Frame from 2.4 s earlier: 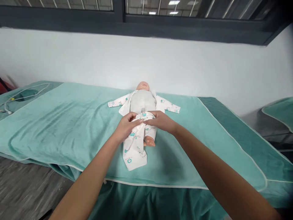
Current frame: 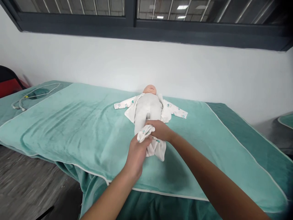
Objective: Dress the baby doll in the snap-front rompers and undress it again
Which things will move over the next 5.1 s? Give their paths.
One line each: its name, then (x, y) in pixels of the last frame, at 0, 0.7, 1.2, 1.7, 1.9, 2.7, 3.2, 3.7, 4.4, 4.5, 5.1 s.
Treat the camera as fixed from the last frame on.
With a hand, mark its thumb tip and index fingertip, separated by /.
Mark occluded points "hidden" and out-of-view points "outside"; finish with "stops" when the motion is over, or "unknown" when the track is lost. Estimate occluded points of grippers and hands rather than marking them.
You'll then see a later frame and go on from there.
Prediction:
white printed baby pants: (152, 142) (147, 148) (145, 143) (142, 139) (142, 143) (143, 144) (139, 139) (138, 140) (139, 135) (139, 134) (141, 137)
left hand: (153, 135)/(152, 131) (138, 152)/(137, 149) (136, 139)/(136, 137) (135, 128)/(134, 127) (135, 130)/(134, 128) (136, 143)/(135, 144) (129, 125)/(128, 127) (123, 131)/(123, 135) (130, 132)/(130, 137) (130, 128)/(130, 134) (125, 122)/(125, 125)
right hand: (147, 131)/(147, 131) (146, 138)/(146, 136) (145, 136)/(147, 136) (147, 139)/(147, 136) (147, 141)/(146, 139) (142, 131)/(148, 134) (145, 133)/(148, 134) (142, 138)/(144, 137) (145, 132)/(147, 133) (145, 131)/(146, 132) (146, 129)/(149, 128)

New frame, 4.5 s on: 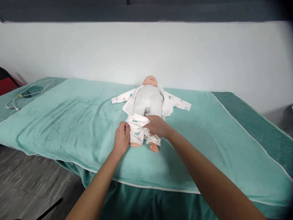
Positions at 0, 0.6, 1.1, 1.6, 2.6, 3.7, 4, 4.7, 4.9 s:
white printed baby pants: (139, 130) (141, 132) (145, 132) stops
white printed snap-front baby top: (169, 103) (169, 103) (168, 93) (168, 97) (176, 106) (176, 103) stops
left hand: (128, 124)/(128, 130) (122, 118)/(123, 120) (130, 100)/(129, 99) (136, 93)/(135, 98) (121, 102)/(120, 104) (134, 110)/(132, 113) (135, 114)/(132, 117) (135, 121)/(132, 120) (134, 118)/(130, 119)
right hand: (145, 126)/(145, 127) (146, 124)/(149, 123) (159, 97)/(160, 97) (168, 99)/(170, 100) (186, 108)/(188, 109) (161, 120)/(163, 120) (161, 122)/(163, 122) (163, 117)/(165, 118) (162, 117)/(164, 118)

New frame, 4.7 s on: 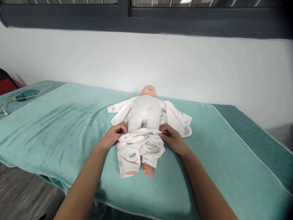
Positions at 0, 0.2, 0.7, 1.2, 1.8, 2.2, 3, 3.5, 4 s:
white printed baby pants: (139, 150) (139, 150) (139, 150) (138, 149) (138, 148) (139, 145) (138, 142) stops
left hand: (129, 136)/(125, 134) (128, 132)/(124, 132) (127, 131)/(124, 131) (127, 129)/(123, 130) (127, 128)/(124, 129) (127, 123)/(125, 124) (129, 118)/(128, 120) (130, 124)/(131, 115) (130, 125)/(131, 115)
right hand: (159, 133)/(162, 134) (159, 132)/(161, 133) (158, 133)/(160, 136) (158, 139)/(158, 137) (158, 137)/(160, 136) (160, 130)/(159, 123) (157, 121)/(158, 120) (154, 123)/(157, 114) (153, 122)/(157, 114)

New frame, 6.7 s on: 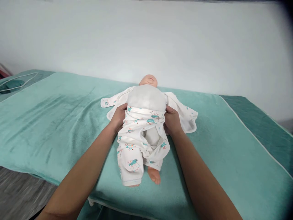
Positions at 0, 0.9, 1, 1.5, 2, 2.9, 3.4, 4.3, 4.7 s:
baby doll: (146, 101) (145, 102) (145, 102) (145, 102) (145, 101) (144, 100) (145, 101) (144, 90) (144, 90)
right hand: (160, 112)/(156, 106) (155, 116)/(157, 111) (156, 116)/(159, 112) (158, 115)/(157, 112) (154, 112)/(154, 110) (155, 111)/(152, 108) (158, 111)/(158, 108) (159, 116)/(161, 111) (159, 113)/(161, 112)

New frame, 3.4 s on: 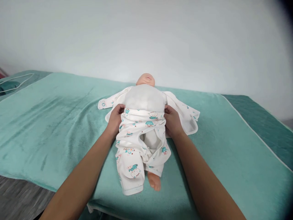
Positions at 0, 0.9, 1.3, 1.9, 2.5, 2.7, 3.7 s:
white printed baby pants: (140, 145) (137, 146) (139, 140) (138, 143) (139, 139) stops
baby doll: (145, 101) (144, 90) stops
left hand: (130, 111)/(127, 109) (134, 113)/(131, 114) (133, 96)/(129, 96) (136, 101)/(134, 103) (130, 93)/(127, 97) (129, 93)/(126, 97) (132, 97)/(127, 106)
right hand: (158, 112)/(159, 109) (160, 118)/(162, 112) (160, 115)/(162, 113) (157, 114)/(162, 113) (155, 96)/(159, 99) (154, 96)/(157, 100) (158, 108)/(158, 106)

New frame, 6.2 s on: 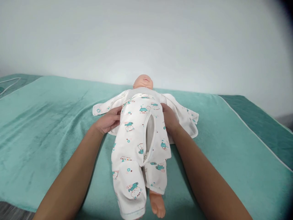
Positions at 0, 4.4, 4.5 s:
left hand: (127, 120)/(133, 108) (134, 109)/(135, 110) (132, 109)/(132, 110)

